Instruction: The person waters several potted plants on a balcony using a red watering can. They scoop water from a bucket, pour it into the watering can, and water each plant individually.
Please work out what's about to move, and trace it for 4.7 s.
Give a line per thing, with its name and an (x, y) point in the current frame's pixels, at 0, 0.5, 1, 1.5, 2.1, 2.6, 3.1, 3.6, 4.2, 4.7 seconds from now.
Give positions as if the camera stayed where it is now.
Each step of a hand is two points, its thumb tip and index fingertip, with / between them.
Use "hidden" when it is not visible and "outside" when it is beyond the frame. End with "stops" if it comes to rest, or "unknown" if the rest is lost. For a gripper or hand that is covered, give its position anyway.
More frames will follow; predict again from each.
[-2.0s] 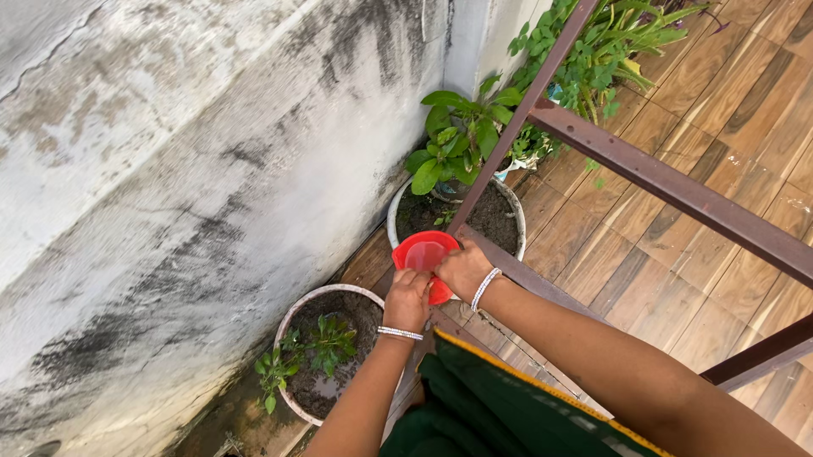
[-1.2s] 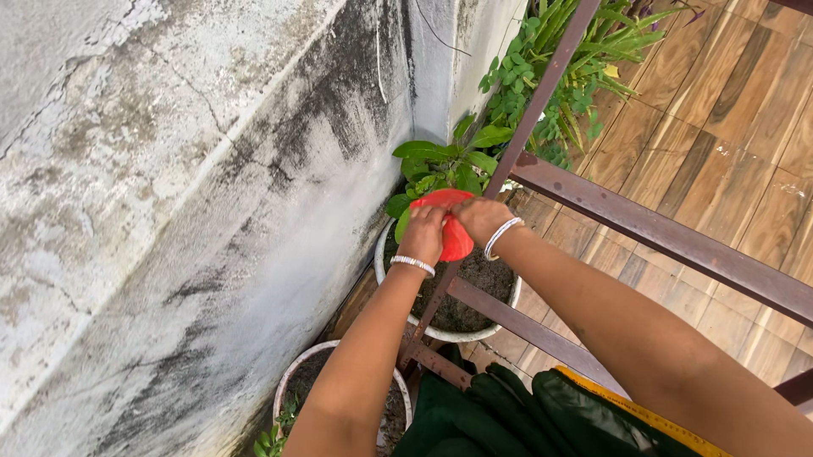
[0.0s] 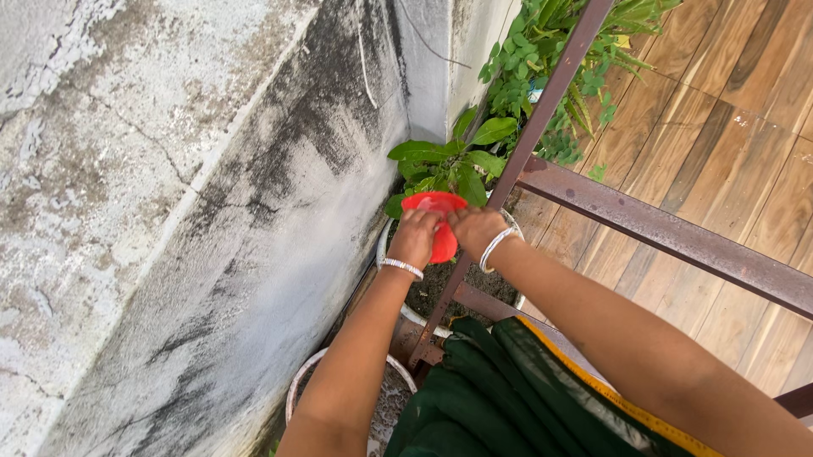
red plastic mug with handle: (436, 223) (438, 211) (458, 223) (467, 215) (546, 88) outside outside hidden hidden hidden
left hand: (436, 226)/(438, 220) (430, 207)/(433, 200) (456, 225)/(459, 213) (459, 217)/(464, 205) (551, 115)/(562, 93) outside unknown
right hand: (469, 237)/(453, 214) (465, 228)/(451, 187) (492, 241)/(475, 202) (500, 226)/(482, 188) (566, 168)/(614, 44) unknown

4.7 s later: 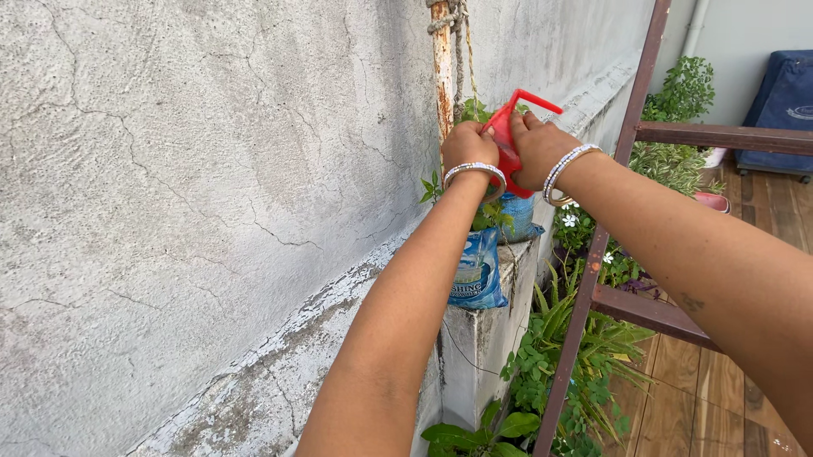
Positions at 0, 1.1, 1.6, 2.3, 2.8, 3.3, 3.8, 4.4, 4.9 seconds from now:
red plastic mug with handle: (507, 145) (585, 175) (591, 174) (551, 163) (556, 131) (554, 141) (536, 141) (502, 151) (549, 246)
left hand: (491, 129)/(486, 133) (579, 168)/(574, 168) (574, 177)/(581, 165) (521, 152)/(527, 135) (530, 123)/(531, 116) (529, 130)/(531, 124) (506, 129)/(512, 124) (473, 142)/(476, 142) (534, 225)/(548, 214)
right hand: (517, 181)/(518, 109) (587, 223)/(612, 157) (596, 217)/(621, 147) (565, 202)/(592, 143) (580, 161)/(599, 103) (578, 173)/(595, 119) (559, 178)/(572, 118) (531, 196)/(534, 118) (580, 320)/(596, 289)

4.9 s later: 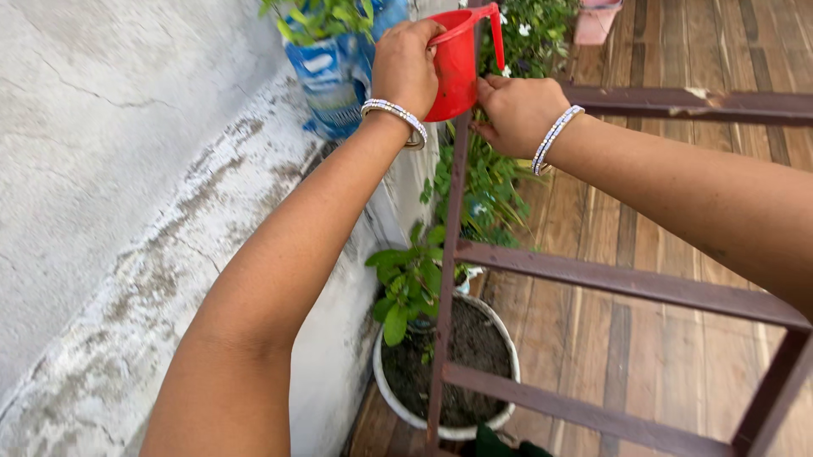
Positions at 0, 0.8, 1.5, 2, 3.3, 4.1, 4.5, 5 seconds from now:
red plastic mug with handle: (446, 66) (632, 272) outside outside outside outside outside (808, 59)
left hand: (429, 47)/(439, 32) (634, 311)/(643, 292) (806, 347)/outside outside outside outside outside (803, 73)/outside
right hand: (480, 128)/(492, 99) (646, 313)/(649, 285) outside outside outside outside outside outside/(809, 80)

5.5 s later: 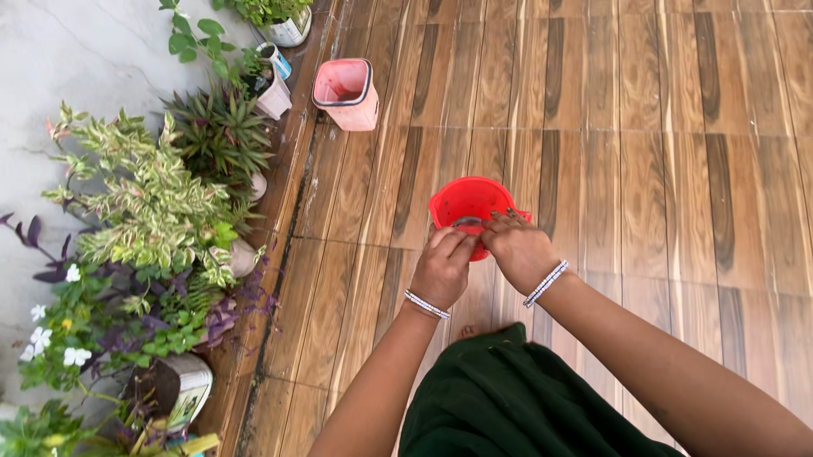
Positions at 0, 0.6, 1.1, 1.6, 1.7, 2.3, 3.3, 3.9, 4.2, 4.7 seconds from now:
red plastic mug with handle: (471, 216) (457, 110) (417, 84) (384, 102) (379, 109) (383, 207) (380, 155) (382, 80) (415, 38) outside
left hand: (464, 252)/(474, 236) (454, 140)/(460, 121) (431, 104)/(424, 89) (398, 114)/(393, 107) (392, 120)/(388, 114) (382, 200)/(376, 202) (385, 162)/(383, 158) (397, 95)/(396, 97) (425, 55)/(427, 55) outside
right hand: (497, 244)/(487, 236) (479, 133)/(472, 131) (441, 102)/(436, 102) (404, 117)/(400, 116) (399, 122)/(394, 121) (397, 203)/(389, 204) (398, 152)/(390, 152) (408, 88)/(407, 94) (437, 59)/(436, 64) outside/(596, 5)

